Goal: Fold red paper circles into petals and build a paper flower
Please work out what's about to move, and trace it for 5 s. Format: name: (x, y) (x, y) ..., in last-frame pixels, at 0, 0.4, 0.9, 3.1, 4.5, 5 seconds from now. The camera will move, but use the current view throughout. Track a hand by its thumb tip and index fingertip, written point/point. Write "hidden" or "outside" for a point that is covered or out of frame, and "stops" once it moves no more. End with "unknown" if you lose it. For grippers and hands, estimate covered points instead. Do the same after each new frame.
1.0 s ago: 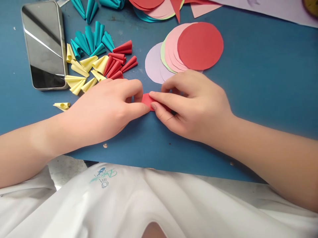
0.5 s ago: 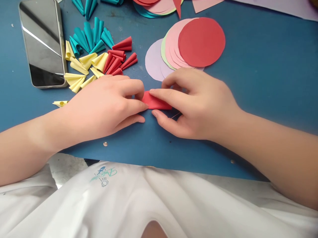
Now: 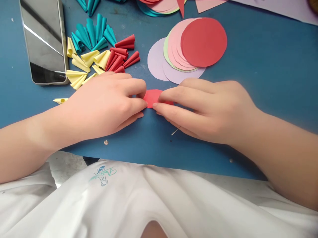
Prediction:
red paper circle: (154, 99) (154, 98) (163, 115) hidden (150, 97) (149, 96)
thin silver needle: (175, 131) (175, 129) hidden hidden hidden (173, 119)
left hand: (142, 106)/(139, 112) (145, 107)/(141, 110) (148, 101)/(146, 116) unknown

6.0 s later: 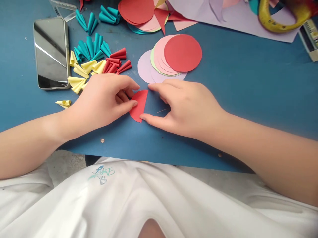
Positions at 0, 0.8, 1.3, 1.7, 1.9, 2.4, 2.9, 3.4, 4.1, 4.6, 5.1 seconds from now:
red paper circle: (139, 105) (140, 99) (139, 84) (141, 92) (143, 89) (145, 85) (146, 93) (143, 98) (144, 103) (152, 100) (150, 101)
thin silver needle: (162, 110) hidden hidden hidden hidden hidden hidden (153, 72) stops
left hand: (140, 104)/(140, 97) (143, 106)/(145, 91) (132, 95)/(144, 79) (139, 106)/(151, 82) (142, 107)/(153, 78) (142, 102)/(145, 77) (146, 106)/(151, 82) (157, 88)/(149, 93) (156, 101)/(143, 96) (167, 105)/(143, 100) (158, 109)/(143, 101)
right hand: (147, 111)/(144, 96) (152, 97)/(156, 104) (159, 82)/(164, 73) (155, 93)/(151, 91) (155, 94)/(153, 87) (149, 88)/(155, 82) (142, 99)/(151, 85) (152, 101)/(147, 92) (141, 109)/(142, 85) (146, 95)/(160, 71) (149, 100)/(154, 79)

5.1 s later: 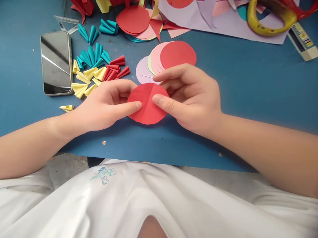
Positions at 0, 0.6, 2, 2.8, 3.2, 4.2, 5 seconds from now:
red paper circle: (148, 104) (144, 100) (143, 104) (142, 103) (142, 103) (143, 109) (146, 96)
left hand: (155, 110)/(142, 104) (156, 104)/(142, 94) (148, 114)/(141, 98) (156, 111)/(143, 100) (157, 111)/(144, 100) (146, 118)/(145, 80) (140, 98)/(133, 91)
right hand: (146, 103)/(151, 83) (142, 101)/(151, 90) (139, 105)/(156, 82) (137, 108)/(153, 86) (136, 107)/(153, 86) (135, 119)/(151, 92) (134, 116)/(170, 99)

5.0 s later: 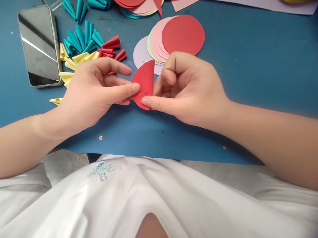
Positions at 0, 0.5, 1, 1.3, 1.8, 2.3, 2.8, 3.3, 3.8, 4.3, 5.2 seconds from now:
red paper circle: (144, 85) (147, 85) (148, 79) (148, 79) (146, 77) (144, 75) (141, 77) (142, 79) (141, 80) (139, 81) (142, 84)
left hand: (138, 88)/(129, 79) (156, 70)/(140, 79) (157, 85)/(141, 84) (156, 84)/(141, 84) (153, 94)/(137, 80) (151, 100)/(138, 83) (144, 105)/(141, 83) (145, 106)/(139, 88) (143, 105)/(140, 90) (153, 105)/(135, 92) (145, 103)/(137, 91)
right hand: (131, 108)/(171, 87) (130, 105)/(177, 83) (132, 103)/(180, 82) (143, 104)/(181, 83) (141, 107)/(178, 85) (144, 108)/(174, 88) (132, 101)/(166, 85) (130, 118)/(164, 90) (129, 114)/(163, 95) (132, 118)/(170, 95) (133, 116)/(166, 97)

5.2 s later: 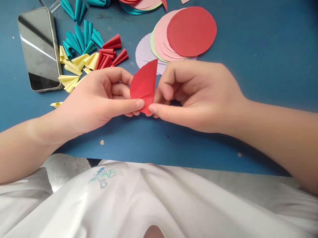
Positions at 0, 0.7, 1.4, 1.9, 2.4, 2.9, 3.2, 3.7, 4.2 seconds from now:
red paper circle: (144, 87) (143, 87) (144, 91) (144, 89) (140, 93) stops
left hand: (148, 107)/(139, 95) (149, 111)/(139, 98) (147, 101)/(134, 94) (147, 89)/(132, 90) (136, 92)/(132, 94) (134, 94)/(134, 97) (129, 93)/(134, 93) (138, 103)/(136, 105) (135, 100)/(140, 102)
right hand: (135, 122)/(172, 102) (132, 118)/(180, 105) (134, 118)/(185, 105) (138, 109)/(176, 106) (153, 93)/(147, 102) (153, 93)/(151, 109) (150, 102)/(147, 112) (142, 105)/(145, 110) (154, 86)/(149, 91)

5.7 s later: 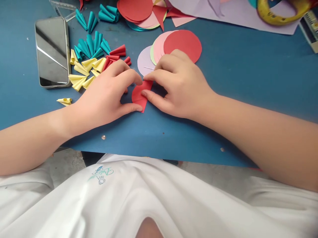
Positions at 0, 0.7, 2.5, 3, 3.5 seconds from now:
red paper circle: (141, 95) (143, 79) (153, 63) (151, 68) (151, 69)
left hand: (149, 105)/(140, 85) (145, 92)/(140, 69) unknown
right hand: (141, 89)/(143, 86) (149, 79)/(155, 89) (147, 48)/(170, 76) (133, 65)/(171, 74) (135, 62)/(169, 73)

